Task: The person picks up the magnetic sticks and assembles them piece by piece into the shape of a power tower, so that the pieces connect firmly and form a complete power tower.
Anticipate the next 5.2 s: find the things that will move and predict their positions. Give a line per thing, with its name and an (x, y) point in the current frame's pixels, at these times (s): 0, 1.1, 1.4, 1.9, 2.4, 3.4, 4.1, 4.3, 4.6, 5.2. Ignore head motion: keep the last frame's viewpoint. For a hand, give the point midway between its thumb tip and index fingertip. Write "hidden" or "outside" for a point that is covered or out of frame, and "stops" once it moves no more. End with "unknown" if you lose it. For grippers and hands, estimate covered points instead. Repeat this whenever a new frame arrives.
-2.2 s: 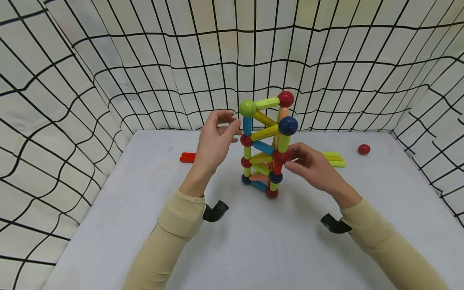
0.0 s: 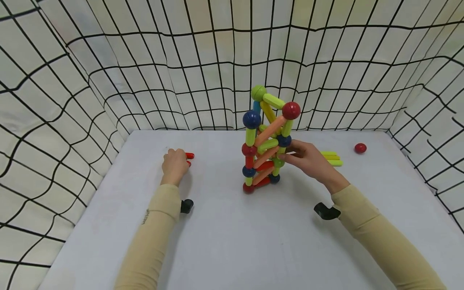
short red magnetic stick: (188, 164) (247, 104) (253, 104) (256, 105) (255, 105) (257, 104) (266, 100) (269, 101) stops
left hand: (176, 162) (235, 104) (239, 101) (241, 101) (246, 110) (233, 154) (235, 137) (236, 130) (234, 130) (181, 144)
right hand: (269, 152) (269, 151) (269, 152) (269, 152) (269, 152) (268, 132) (269, 133) (272, 139) (274, 145) (274, 145)

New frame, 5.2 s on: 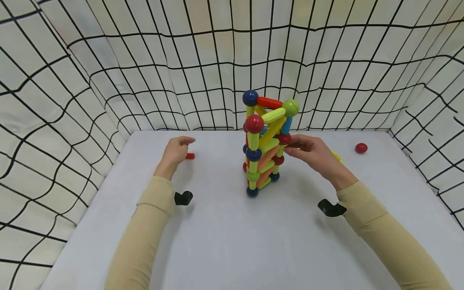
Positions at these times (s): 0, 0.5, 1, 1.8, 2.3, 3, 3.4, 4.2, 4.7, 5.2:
short red magnetic stick: (189, 156) (192, 160) (204, 153) (246, 109) (248, 106) (245, 108) (244, 108) (252, 106) (249, 106) (248, 106)
left hand: (182, 144) (182, 160) (197, 154) (233, 107) (235, 107) (241, 105) (247, 114) (248, 132) (240, 134) (239, 137)
right hand: (274, 145) (275, 146) (274, 145) (274, 145) (274, 146) (273, 146) (273, 146) (274, 147) (304, 146) (319, 167)

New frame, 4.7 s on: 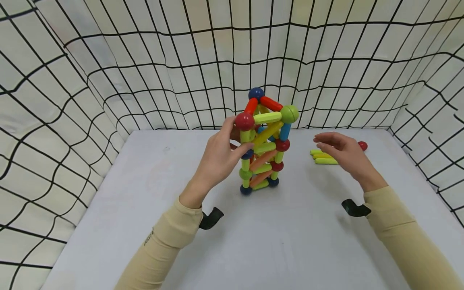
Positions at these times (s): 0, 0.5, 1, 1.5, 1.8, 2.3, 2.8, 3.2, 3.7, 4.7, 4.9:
long lime green magnetic stick: (327, 161) (328, 164) (310, 127) (272, 82) (263, 87) (259, 88) stops
long yellow magnetic stick: (326, 156) (326, 156) (326, 156) (326, 156) (326, 156) (326, 156) (326, 156) (326, 156) (326, 157) (318, 107) (300, 110)
left hand: (240, 134) (239, 137) (244, 148) (244, 148) (244, 148) (244, 148) (245, 148) (244, 147) (241, 154) (238, 180) (239, 180)
right hand: (304, 145) (319, 166) (300, 132) (262, 88) (253, 91) (250, 94) (266, 90) (303, 116) (316, 158) (303, 113) (289, 114)

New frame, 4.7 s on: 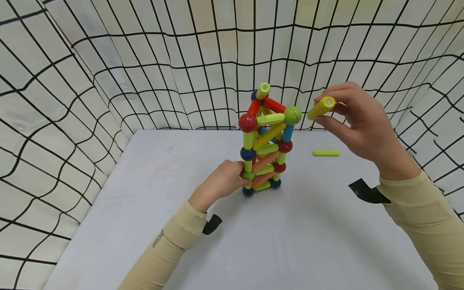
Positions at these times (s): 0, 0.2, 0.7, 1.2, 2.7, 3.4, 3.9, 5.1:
multicolored magnetic tower: (266, 148) (266, 148) (271, 147) (273, 141) (275, 139) (271, 139) stops
short red magnetic stick: (275, 106) (274, 105) (278, 101) (280, 96) (281, 94) (279, 94) stops
short red magnetic stick: (254, 108) (254, 107) (260, 106) (268, 105) stops
long lime green magnetic stick: (263, 91) (264, 90) (270, 89) (279, 85) (281, 83) (279, 84) (272, 80) (264, 87)
long yellow magnetic stick: (321, 108) (303, 111) (301, 103) (311, 89) (312, 85) (304, 81) (303, 78) (300, 76)
left hand: (240, 180) (241, 180) (251, 176) (262, 175) (254, 90) (260, 91) (259, 90) (250, 101)
right hand: (306, 113) (293, 115) (293, 107) (300, 93) (296, 90) (290, 85) (287, 85) (309, 122)

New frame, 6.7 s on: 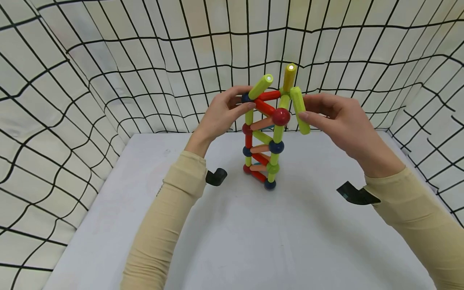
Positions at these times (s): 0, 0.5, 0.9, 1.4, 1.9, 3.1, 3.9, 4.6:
long lime green magnetic stick: (300, 110) (284, 93) (281, 86) (282, 82) (280, 83) (285, 85) stops
left hand: (246, 99) (246, 99) (245, 99) (245, 99) (245, 95) (249, 88) (249, 87) (246, 96)
right hand: (289, 110) (275, 92) (272, 84) (273, 82) (273, 88) (283, 86) (285, 83) (358, 131)

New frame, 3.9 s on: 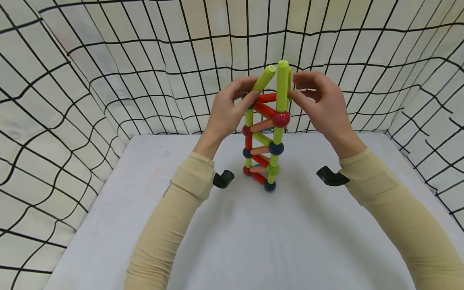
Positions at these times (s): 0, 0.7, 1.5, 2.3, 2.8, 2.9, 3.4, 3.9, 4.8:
red magnetic ball: (361, 148) (361, 148) (344, 140) (292, 48) (287, 49) (286, 49) (285, 49) (281, 50) (279, 51)
left hand: (249, 89) (246, 98) (246, 104) (246, 104) (246, 102) (246, 98) (250, 90) (250, 89) (251, 86)
right hand: (285, 85) (357, 132) (334, 135) (285, 45) (276, 46) (275, 46) (278, 46) (272, 46) (265, 48)

